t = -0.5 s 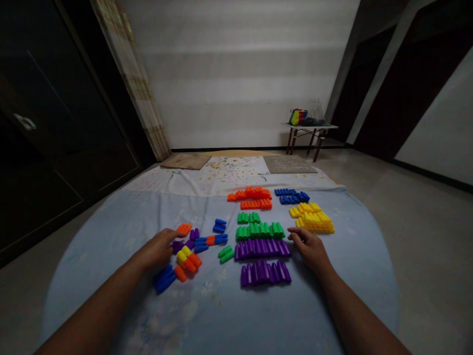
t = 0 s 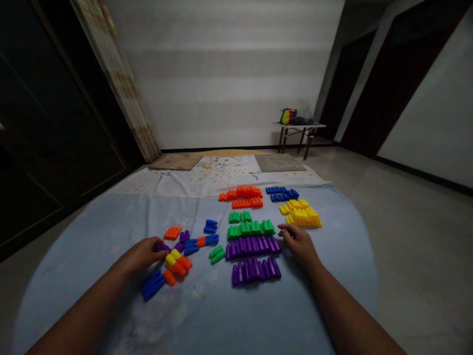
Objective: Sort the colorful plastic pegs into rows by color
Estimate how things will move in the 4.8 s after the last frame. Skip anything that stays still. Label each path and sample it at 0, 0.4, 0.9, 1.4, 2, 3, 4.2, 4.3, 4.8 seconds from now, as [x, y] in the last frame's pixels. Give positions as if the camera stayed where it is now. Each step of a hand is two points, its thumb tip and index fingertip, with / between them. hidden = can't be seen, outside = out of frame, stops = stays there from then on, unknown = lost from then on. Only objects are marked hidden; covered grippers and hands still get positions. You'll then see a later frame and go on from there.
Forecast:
purple peg block: [162, 248] [163, 246] [253, 236] hidden hidden hidden hidden hidden hidden
purple peg block: [184, 237] [184, 237] [184, 237] [184, 237] [184, 237] hidden [191, 229] [190, 229] [204, 215]
left hand: [169, 252]/[166, 249] [167, 253]/[165, 244] [258, 245]/[258, 229] [263, 248]/[263, 234] [254, 253]/[255, 234] [187, 248]/[190, 239] [188, 234]/[194, 225] [188, 236]/[194, 226] [206, 224]/[207, 214]

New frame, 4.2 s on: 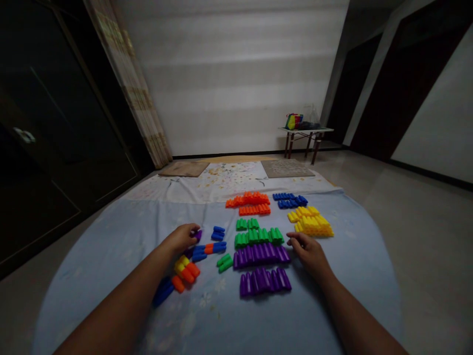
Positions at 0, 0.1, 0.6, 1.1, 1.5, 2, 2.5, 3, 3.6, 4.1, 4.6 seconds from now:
purple peg block: [198, 235] [198, 235] [212, 222] hidden hidden hidden hidden hidden hidden hidden hidden
yellow peg block: [181, 264] [181, 264] [181, 264] [181, 264] [181, 264] [181, 264] [181, 264] [181, 264] [206, 238] [217, 232] [211, 238]
left hand: [196, 240]/[201, 231] [195, 242]/[202, 232] [214, 230]/[214, 220] [282, 259]/[286, 243] [285, 261]/[284, 242] [286, 260]/[285, 245] [199, 237]/[197, 236] [190, 266]/[189, 261] [207, 231]/[204, 233] [218, 228]/[215, 229] [210, 231]/[209, 228]

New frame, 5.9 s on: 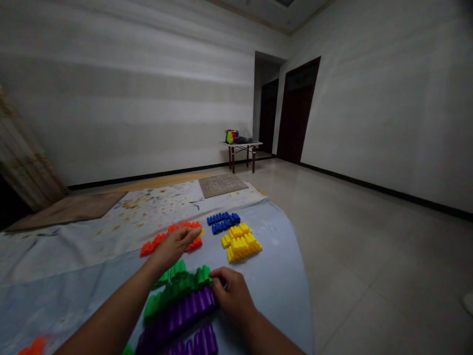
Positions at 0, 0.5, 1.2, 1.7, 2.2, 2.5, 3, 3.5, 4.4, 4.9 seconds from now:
yellow peg block: [201, 232] [221, 226] [229, 231] [231, 230] stops
left hand: [204, 232]/[196, 242] [229, 232]/[222, 224] [233, 237]/[229, 229] [233, 235]/[229, 226] [234, 234]/[230, 226] [232, 236]/[229, 228] [233, 236]/[230, 227] [234, 233]/[229, 223] unknown
right hand: [217, 281]/[208, 278] [223, 274]/[216, 269] [226, 270]/[218, 265] [226, 270]/[218, 266] [226, 270]/[219, 266] [226, 270]/[219, 266] [226, 271]/[219, 266] [226, 270]/[219, 265] [226, 272]/[220, 267] [226, 278]/[225, 268]

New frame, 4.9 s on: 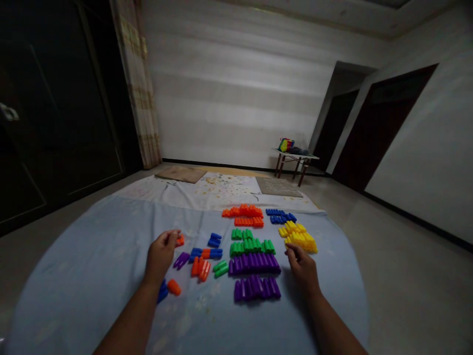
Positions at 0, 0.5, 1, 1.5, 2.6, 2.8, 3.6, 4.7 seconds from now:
long blue peg block: [162, 292] [162, 292] [162, 292] [191, 242] [204, 234] [221, 228] [271, 207] [272, 209]
left hand: [177, 232]/[179, 233] [174, 232]/[179, 233] [183, 262]/[176, 262] [199, 246]/[195, 240] [202, 235]/[205, 230] unknown

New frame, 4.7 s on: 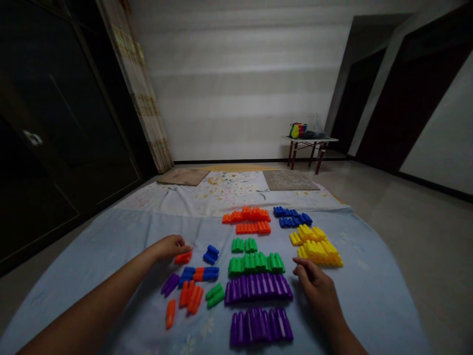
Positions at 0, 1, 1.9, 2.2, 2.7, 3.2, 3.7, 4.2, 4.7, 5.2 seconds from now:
orange triple peg block: [183, 257] [223, 226] [235, 217] hidden hidden hidden hidden hidden hidden hidden
blue triple peg block: [211, 254] [211, 254] [211, 254] [211, 254] [212, 253] [210, 251] [210, 249] [259, 212] [287, 200] [278, 194]
left hand: [191, 249]/[183, 252] [221, 231]/[221, 224] [237, 222]/[237, 221] [205, 240]/[203, 239] [210, 252]/[210, 245] [202, 255]/[208, 235] [203, 255]/[213, 242] [259, 219]/[259, 208] [288, 204]/[286, 197] [279, 197]/[276, 191]

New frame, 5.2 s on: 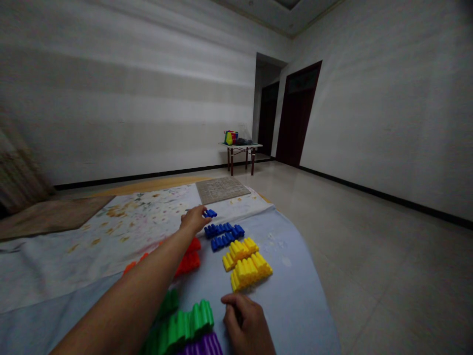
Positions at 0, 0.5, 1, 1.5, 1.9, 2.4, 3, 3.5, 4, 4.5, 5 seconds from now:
blue triple peg block: [210, 213] [221, 230] [222, 229] [212, 233] stops
blue double peg block: outside outside outside outside outside outside outside outside outside [167, 264] [225, 219]
left hand: [210, 218]/[207, 211] [225, 239]/[224, 228] [222, 233]/[220, 229] [215, 252]/[218, 252] [190, 250]/[190, 254] outside outside outside outside outside unknown
right hand: [229, 308]/[220, 304] [230, 307]/[221, 303] [230, 307]/[221, 303] [230, 307]/[220, 302] [230, 308]/[220, 303] [227, 320]/[222, 310] [227, 321]/[223, 309] [229, 321]/[227, 308] outside/[97, 350] [165, 264]/[167, 256] [224, 216]/[223, 215]

